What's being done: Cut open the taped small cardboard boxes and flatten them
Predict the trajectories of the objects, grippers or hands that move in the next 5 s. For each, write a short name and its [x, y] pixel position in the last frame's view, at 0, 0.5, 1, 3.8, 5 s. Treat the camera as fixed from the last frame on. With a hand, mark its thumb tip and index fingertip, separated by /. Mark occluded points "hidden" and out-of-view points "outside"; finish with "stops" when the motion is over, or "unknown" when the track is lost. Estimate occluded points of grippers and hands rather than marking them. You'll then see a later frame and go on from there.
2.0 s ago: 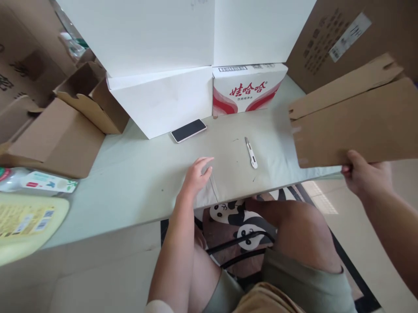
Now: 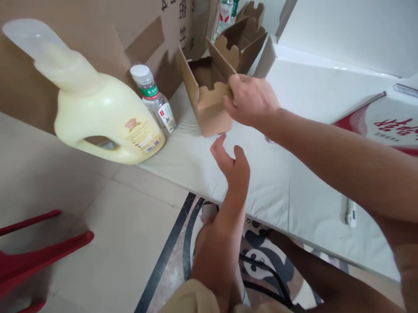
small brown cardboard box: [209, 89] [354, 204] [349, 208] [329, 206] [317, 201]
white utility knife: [351, 211] [351, 211] [351, 211] outside hidden
left hand: [231, 146]/[224, 133] [337, 195]/[331, 198] [344, 176]/[340, 173] [357, 191]/[348, 176] [351, 188]/[341, 173]
right hand: [224, 95]/[227, 97] [387, 217]/outside outside/[405, 221] outside unknown

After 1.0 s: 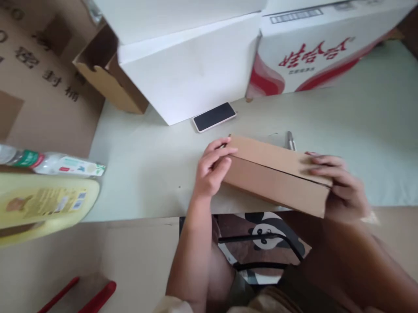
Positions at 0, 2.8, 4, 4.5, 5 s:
small brown cardboard box: [278, 174] [270, 175] [265, 172] [249, 167] [246, 152]
white utility knife: [291, 142] [355, 193] hidden [348, 138] hidden
left hand: [231, 159]/[236, 154] [251, 167]/[248, 151] [247, 166]/[243, 150] [234, 164]/[227, 150] [217, 158]/[211, 156]
right hand: [325, 180]/[308, 173] [347, 211]/[349, 183] unknown

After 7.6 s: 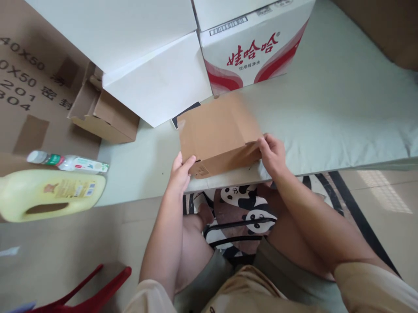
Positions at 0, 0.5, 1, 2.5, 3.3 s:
small brown cardboard box: [219, 136] [218, 166] [211, 183] [390, 20] [319, 44]
right hand: [254, 138]/[260, 148] [260, 147]/[265, 156] [266, 142]/[263, 147] [385, 53]/[356, 91] [257, 156]/[257, 147]

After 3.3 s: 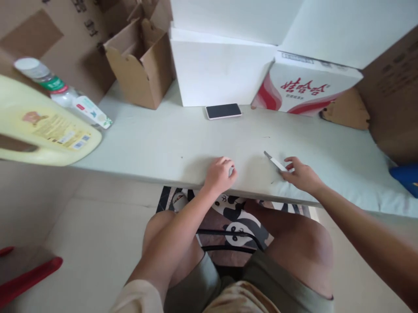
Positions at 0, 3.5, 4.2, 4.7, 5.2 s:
small brown cardboard box: [139, 64] [218, 135] [208, 148] [205, 143] [196, 127]
white utility knife: [277, 163] [278, 162] [284, 146] [272, 156] [258, 161]
left hand: [233, 168]/[235, 169] [209, 136]/[211, 141] [215, 144]/[215, 143] [211, 144]/[210, 141] [207, 132]/[206, 128]
right hand: [283, 172]/[282, 164] [266, 162]/[260, 145] [294, 145]/[272, 151] [273, 155]/[276, 169] [262, 163]/[265, 175]

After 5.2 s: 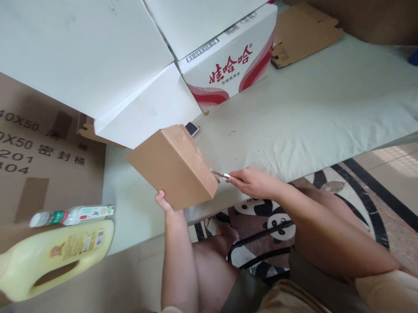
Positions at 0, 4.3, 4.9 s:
small brown cardboard box: [173, 167] [199, 172] [211, 169]
white utility knife: [225, 177] [259, 137] [259, 137]
right hand: [228, 179]/[237, 188] [236, 158]/[234, 153] [237, 162]/[235, 159]

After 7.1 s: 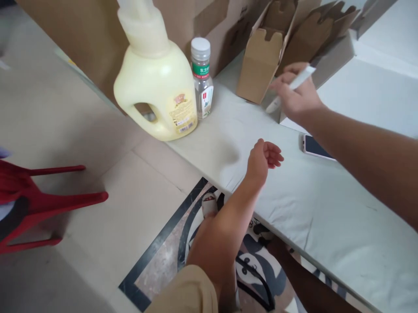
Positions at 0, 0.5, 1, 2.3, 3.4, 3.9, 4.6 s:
small brown cardboard box: [265, 57] [270, 66] [353, 184] [326, 190] [300, 169] [300, 172] [304, 149]
white utility knife: hidden [296, 63] hidden [417, 266] [410, 231] [409, 241] [356, 228]
left hand: [261, 141]/[279, 153] [256, 139]/[270, 149] [289, 149]/[297, 145] [337, 164]/[337, 161] [336, 178]/[328, 181] [338, 184]/[332, 188] [347, 171]/[336, 154]

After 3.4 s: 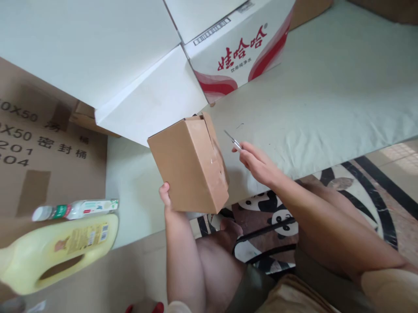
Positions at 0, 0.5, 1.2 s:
small brown cardboard box: [189, 165] [196, 165] [173, 158]
white utility knife: [236, 143] [239, 152] [230, 168]
left hand: [167, 179]/[180, 174] [174, 178]/[187, 174] [155, 179]/[161, 162]
right hand: [236, 151]/[234, 156] [241, 160]/[239, 164] [234, 174]/[228, 173]

